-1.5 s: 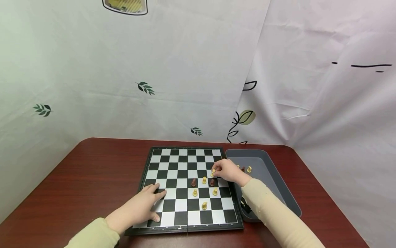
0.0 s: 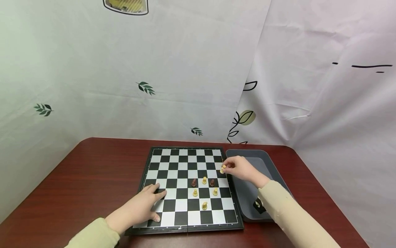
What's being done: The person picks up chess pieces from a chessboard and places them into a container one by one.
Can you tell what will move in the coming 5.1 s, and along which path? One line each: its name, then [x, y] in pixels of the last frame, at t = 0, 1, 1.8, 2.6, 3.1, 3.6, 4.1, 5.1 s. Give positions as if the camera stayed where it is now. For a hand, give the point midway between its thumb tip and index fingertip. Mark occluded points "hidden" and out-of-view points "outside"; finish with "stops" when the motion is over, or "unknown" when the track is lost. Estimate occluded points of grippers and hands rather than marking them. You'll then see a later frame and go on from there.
cream chess piece: [223, 169] [244, 169] [255, 168] stops
right hand: [220, 172] [242, 172] [254, 172] [254, 171] [254, 171] [255, 172] [255, 172] [259, 165]

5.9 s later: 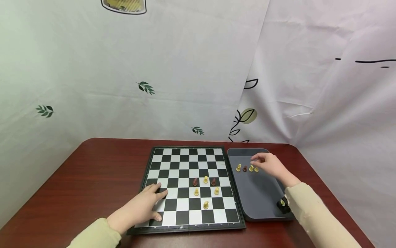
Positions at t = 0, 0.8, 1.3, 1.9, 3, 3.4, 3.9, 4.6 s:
dark brown chess piece: [213, 182] [213, 182] [213, 182] [213, 182] [214, 181] [214, 181] [215, 180] [222, 174]
right hand: [250, 164] [227, 167] [214, 175] [211, 184] [211, 185] [211, 185] [213, 182] [220, 177]

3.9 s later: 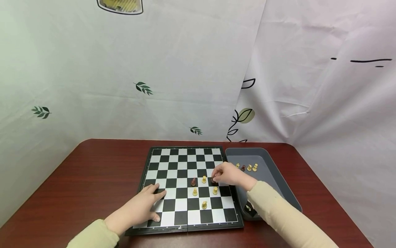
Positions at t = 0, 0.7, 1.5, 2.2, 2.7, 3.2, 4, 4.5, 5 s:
dark brown chess piece: [213, 180] [220, 174] [230, 172] [239, 172] [240, 171] [241, 170] [239, 172] stops
right hand: [211, 182] [218, 177] [228, 174] [237, 175] [238, 175] [238, 173] [237, 176] stops

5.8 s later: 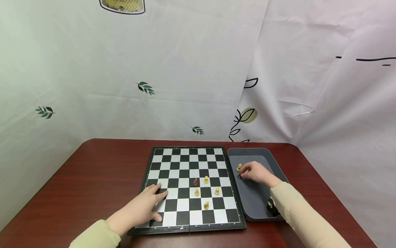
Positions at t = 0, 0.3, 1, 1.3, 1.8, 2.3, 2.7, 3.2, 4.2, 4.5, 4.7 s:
right hand: [240, 178] [241, 177] [237, 173] [234, 174] [226, 176] [219, 186] [217, 190] [215, 193] stops

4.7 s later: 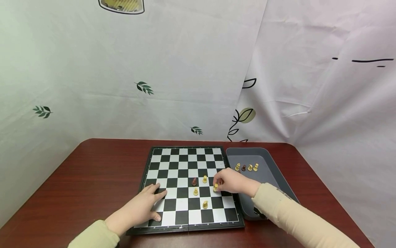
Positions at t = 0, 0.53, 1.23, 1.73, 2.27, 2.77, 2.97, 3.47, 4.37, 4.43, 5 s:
cream chess pawn: [215, 187] [218, 182] [226, 179] [231, 180] [239, 177] [244, 175] [246, 173] [248, 171] [246, 172] stops
right hand: [213, 192] [216, 186] [223, 182] [229, 184] [237, 181] [242, 178] [244, 177] [246, 175] [244, 176] stops

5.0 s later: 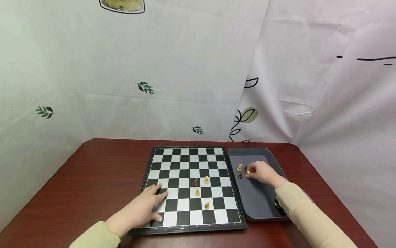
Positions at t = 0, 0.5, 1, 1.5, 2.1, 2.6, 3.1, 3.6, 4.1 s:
right hand: [247, 178] [246, 179] [249, 177] [251, 171] [241, 171] [226, 175] [211, 190] [203, 203] [203, 209]

